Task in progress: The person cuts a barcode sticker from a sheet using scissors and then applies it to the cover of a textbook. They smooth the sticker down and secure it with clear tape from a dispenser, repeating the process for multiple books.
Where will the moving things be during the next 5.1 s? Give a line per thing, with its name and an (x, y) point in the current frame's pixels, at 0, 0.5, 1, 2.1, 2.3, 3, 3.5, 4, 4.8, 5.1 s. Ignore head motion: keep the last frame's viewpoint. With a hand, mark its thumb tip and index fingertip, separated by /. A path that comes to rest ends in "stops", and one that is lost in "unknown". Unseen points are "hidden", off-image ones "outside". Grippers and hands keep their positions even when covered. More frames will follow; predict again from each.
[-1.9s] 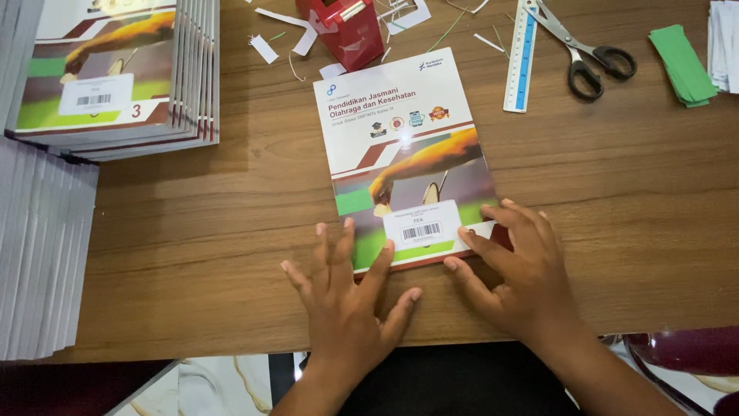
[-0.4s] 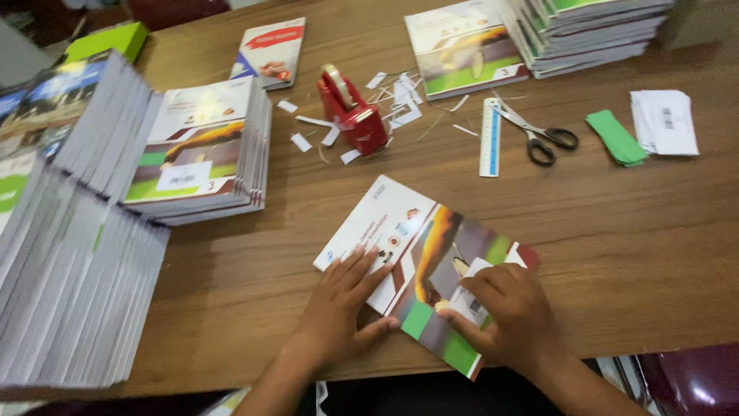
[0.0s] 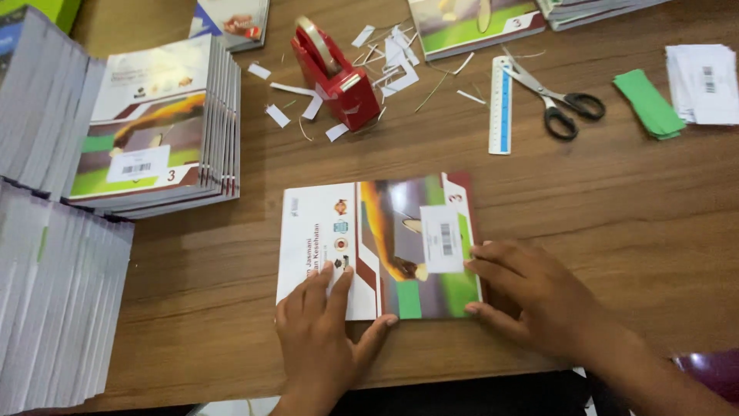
physical education textbook with barcode label: (379, 248) (366, 228) stops
strip of clear tape: hidden hidden hidden hidden hidden (344, 76) (349, 58) (373, 68) (402, 51) (456, 131)
left hand: (392, 315)/(348, 271) (336, 164)/(313, 135) (329, 89)/(312, 56) (329, 86)/(335, 72) (330, 87)/(334, 68) (332, 90)/(336, 72) (324, 70)/(327, 46) (364, 87)/(351, 53) (335, 71)/(319, 56) (380, 99)/(379, 75)
right hand: (474, 311)/(469, 266) (432, 198)/(422, 171) (331, 49)/(333, 35) (346, 73)/(339, 50) (348, 82)/(340, 51) (348, 89)/(340, 58) (373, 48)/(346, 5) (391, 33)/(388, 96) (406, 85)/(395, 34) (466, 151)/(459, 114)

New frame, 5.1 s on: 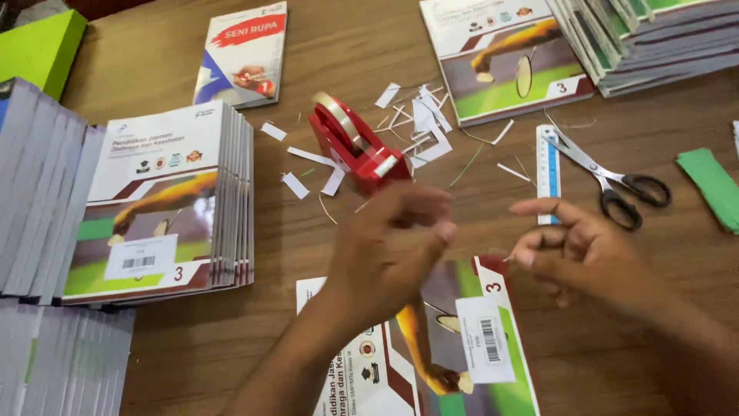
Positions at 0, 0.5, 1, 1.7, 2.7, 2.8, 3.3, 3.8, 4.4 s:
strip of clear tape: (513, 235) (490, 266) (471, 277) (461, 275) (464, 278) (464, 277) (467, 277) (469, 277) hidden
left hand: (446, 233)/(443, 201) (446, 290)/(458, 272) (445, 287)/(455, 271) (423, 274)/(438, 259) (442, 303)/(450, 260) (442, 299)/(450, 256) (442, 311)/(450, 258) (450, 302)/(450, 257) (457, 278)/(457, 253)
right hand: (528, 264)/(514, 213) (502, 290)/(485, 248) (482, 302)/(466, 260) (472, 306)/(457, 249) (475, 297)/(466, 248) (479, 293)/(466, 246) (488, 277)/(473, 240) (483, 278)/(468, 241) (481, 272)/(471, 241)

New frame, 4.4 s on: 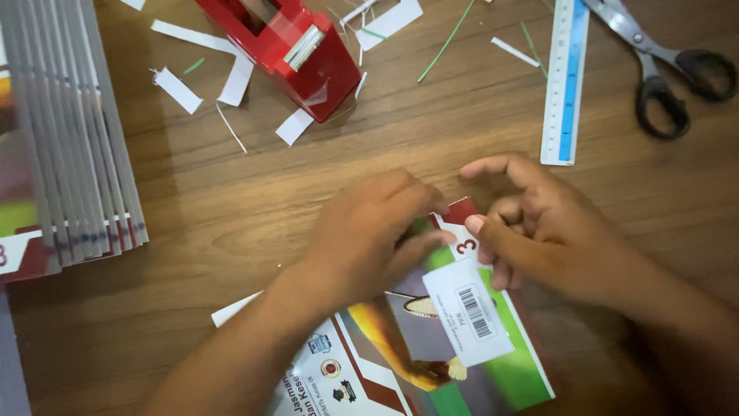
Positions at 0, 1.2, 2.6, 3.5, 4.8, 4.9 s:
strip of clear tape: hidden hidden (297, 60) (374, 190) (486, 259) (469, 292)
left hand: (439, 241)/(441, 206) (294, 101)/(227, 30) (276, 102)/(274, 65) (334, 203)/(338, 125) (422, 233)/(422, 167) (427, 276)/(439, 179)
right hand: (473, 230)/(461, 178) (414, 161)/(414, 130) (310, 70)/(316, 26) (474, 210)/(431, 106) (497, 298)/(477, 223) (486, 332)/(460, 259)

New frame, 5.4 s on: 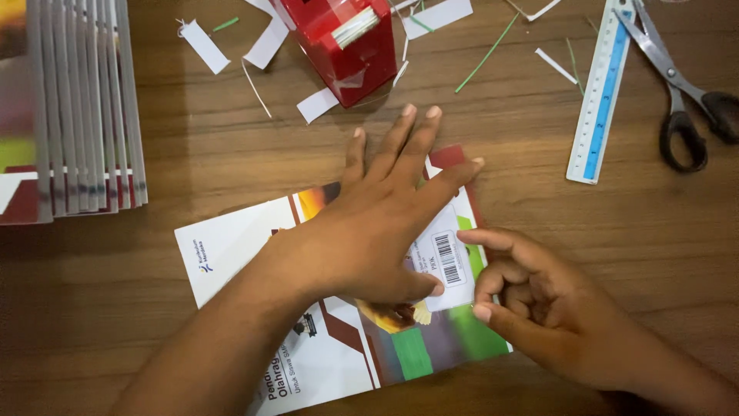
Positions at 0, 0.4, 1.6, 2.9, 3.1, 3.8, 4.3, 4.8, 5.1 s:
left hand: (422, 290)/(468, 162) (422, 291)/(466, 168) (416, 312)/(471, 168) (436, 301)/(483, 232) (437, 310)/(482, 229) (455, 310)/(480, 229) (465, 307)/(479, 227) (483, 301)/(482, 225) (482, 299)/(481, 226)
right hand: (483, 321)/(460, 237) (477, 318)/(456, 237) (480, 323)/(460, 246) (493, 298)/(481, 247) (499, 287)/(485, 239) stops

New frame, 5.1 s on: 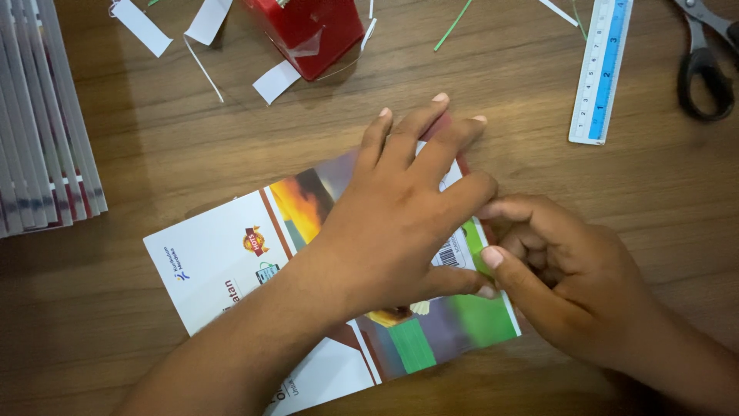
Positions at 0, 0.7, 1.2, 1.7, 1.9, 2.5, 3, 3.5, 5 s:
physical education textbook with barcode label: (335, 277) (335, 277) (335, 277) (335, 277) (335, 277) (324, 290) (334, 307) (392, 337) (364, 351)
left hand: (481, 282)/(474, 201) (488, 284)/(474, 200) (456, 286)/(474, 204) (473, 263)/(492, 165) (485, 247)/(480, 159) outside/(196, 393) outside/(173, 413) outside outside
right hand: (496, 267)/(478, 220) (492, 270)/(476, 223) (497, 267)/(476, 222) (506, 254)/(476, 215) (540, 232)/(524, 187) (436, 353)/(494, 223) (499, 343)/(508, 268) outside/(569, 387) outside/(504, 376)

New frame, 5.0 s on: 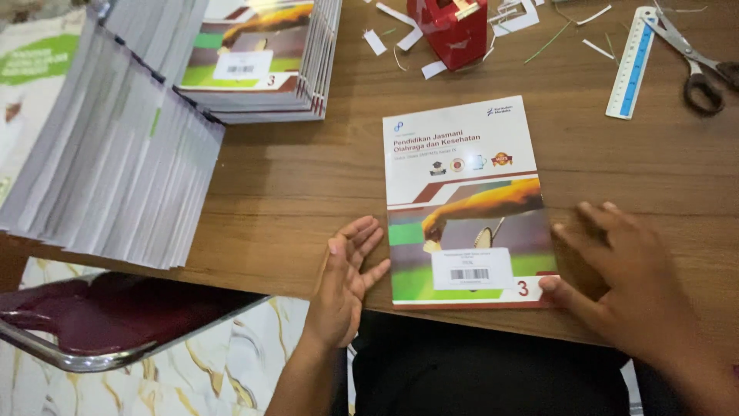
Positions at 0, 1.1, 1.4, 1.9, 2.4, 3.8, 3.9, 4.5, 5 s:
physical education textbook with barcode label: (468, 202) (464, 256) (463, 286) (459, 235) (340, 80) (239, 9) stops
left hand: (333, 244)/(369, 220) (396, 362)/(401, 300) (385, 405)/(393, 332) (373, 310)/(372, 262) (182, 113)/(222, 97) (223, 96)/(213, 85) (229, 99)/(220, 91) (266, 123)/(262, 119) (475, 135)/(464, 135)
right hand: (544, 286)/(558, 226) (566, 348)/(549, 302) (572, 387)/(555, 318) (553, 323)/(541, 265) (387, 112)/(377, 91) outside outside (386, 144)/(380, 106) (517, 163)/(521, 146)

